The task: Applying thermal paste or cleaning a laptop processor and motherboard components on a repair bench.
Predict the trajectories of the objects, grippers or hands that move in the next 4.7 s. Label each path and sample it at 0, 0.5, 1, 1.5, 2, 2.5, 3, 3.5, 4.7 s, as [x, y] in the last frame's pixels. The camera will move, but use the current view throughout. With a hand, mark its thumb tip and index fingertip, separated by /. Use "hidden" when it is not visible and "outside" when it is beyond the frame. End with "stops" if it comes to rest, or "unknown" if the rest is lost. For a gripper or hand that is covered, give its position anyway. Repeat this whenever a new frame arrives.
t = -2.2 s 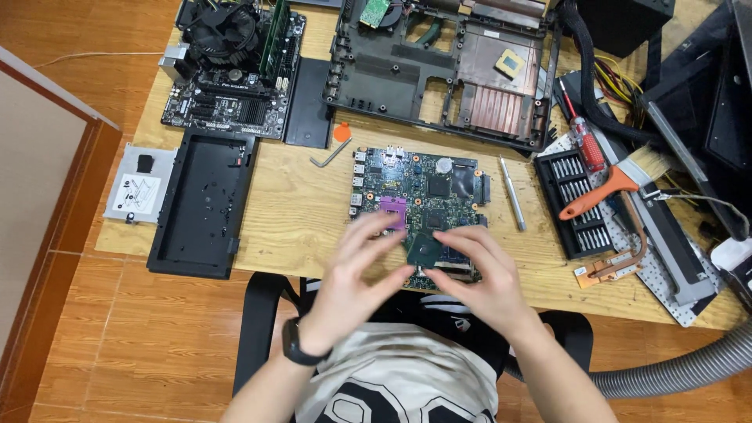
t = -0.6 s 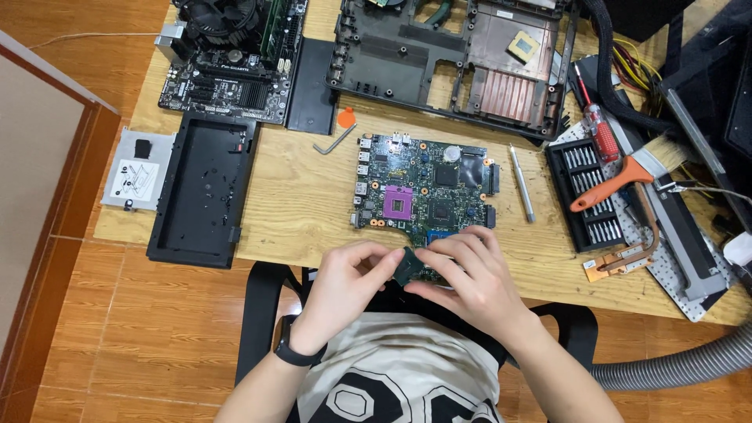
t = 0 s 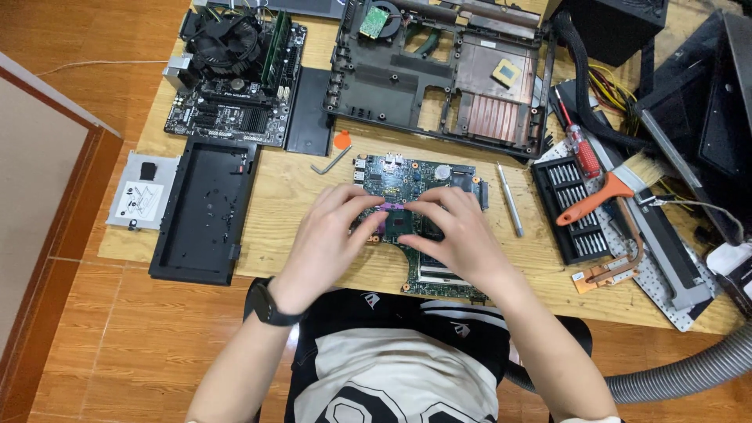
silver precision screwdriver: [509, 200] [509, 200] [509, 200] [509, 200] [518, 171] [427, 161] [405, 170] stops
left hand: [382, 219]/[378, 201] [382, 230]/[386, 216] [379, 233]/[383, 219] [393, 243]/[390, 218] [404, 248]/[398, 217] [398, 246]/[395, 218] [391, 245]/[394, 220] stops
right hand: [402, 245]/[406, 207] [397, 237]/[406, 201] [406, 237]/[405, 211] [425, 222]/[420, 205] [521, 192]/[531, 187] [424, 160]/[423, 158] [400, 174]/[410, 169] [380, 177]/[410, 171] [376, 182]/[398, 169]

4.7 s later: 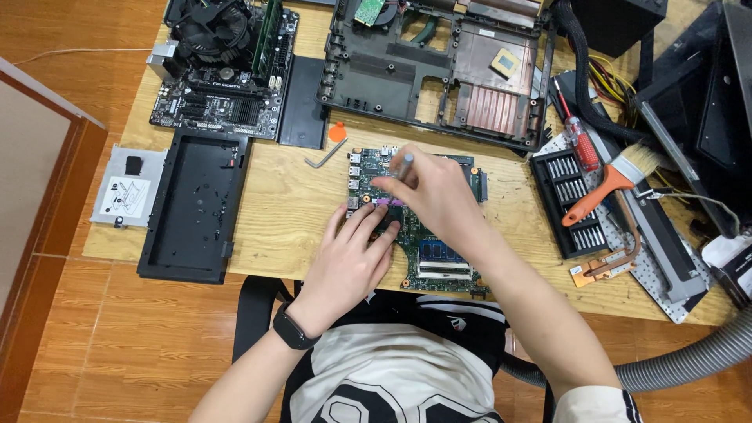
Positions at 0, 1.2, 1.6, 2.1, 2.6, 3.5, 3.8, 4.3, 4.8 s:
green laptop motherboard: [412, 215] [412, 215] [415, 217] [436, 222] [433, 212] stops
silver precision screwdriver: [401, 174] [450, 167] [502, 246] [505, 184] [471, 165] [496, 250] [491, 253] [490, 256] [498, 258]
left hand: [389, 249]/[394, 223] [390, 254]/[393, 223] [330, 222]/[342, 184] [348, 297]/[355, 272] [380, 345]/[383, 306] [435, 260]/[439, 230] [435, 262]/[434, 227] [435, 263]/[430, 234] [435, 263]/[430, 233]
right hand: [375, 186]/[398, 172] [449, 161]/[447, 163] [505, 227]/[496, 208] [510, 155]/[483, 158] [477, 141]/[463, 142] [473, 253]/[463, 244] [466, 258]/[459, 251] [467, 260]/[462, 253] [470, 266]/[471, 261]

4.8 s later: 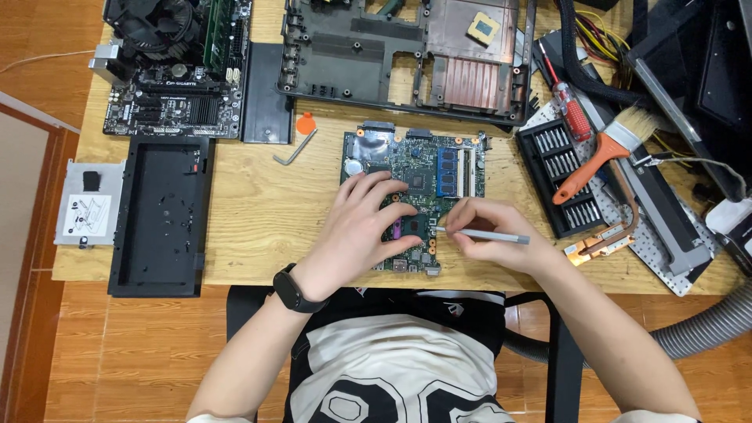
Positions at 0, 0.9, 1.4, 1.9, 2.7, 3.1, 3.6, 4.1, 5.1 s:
silver precision screwdriver: [483, 234] [466, 243] [461, 238] stops
left hand: [418, 244]/[411, 212] [408, 273]/[406, 222] [408, 269]/[399, 213] [408, 266]/[400, 218] [406, 266]/[398, 207] stops
right hand: [456, 243]/[458, 237] [439, 246]/[442, 242] [439, 244]/[435, 239] [435, 243]/[434, 238] stops

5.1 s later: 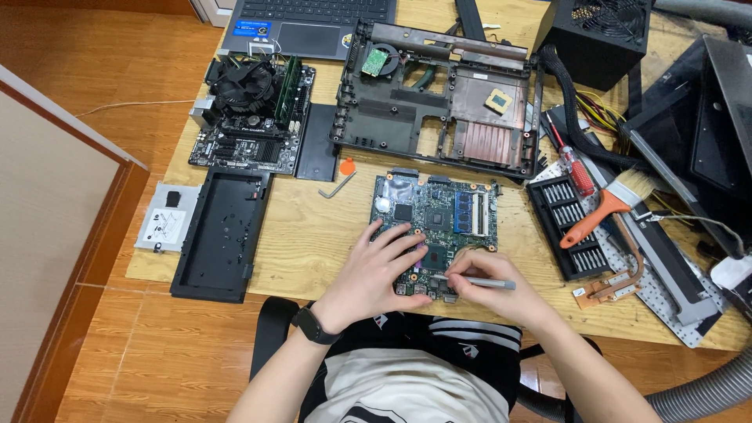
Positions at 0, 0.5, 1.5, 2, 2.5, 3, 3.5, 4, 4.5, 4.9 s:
silver precision screwdriver: [476, 281] [476, 282] [476, 280] [477, 281] [477, 279] [502, 261] [482, 274] [475, 282] stops
right hand: [454, 283]/[455, 283] [454, 284]/[456, 282] [454, 283]/[457, 282] [455, 282]/[457, 283] [454, 280]/[457, 280] [473, 259]/[470, 252] [460, 280]/[456, 275] [453, 287]/[450, 281] stops

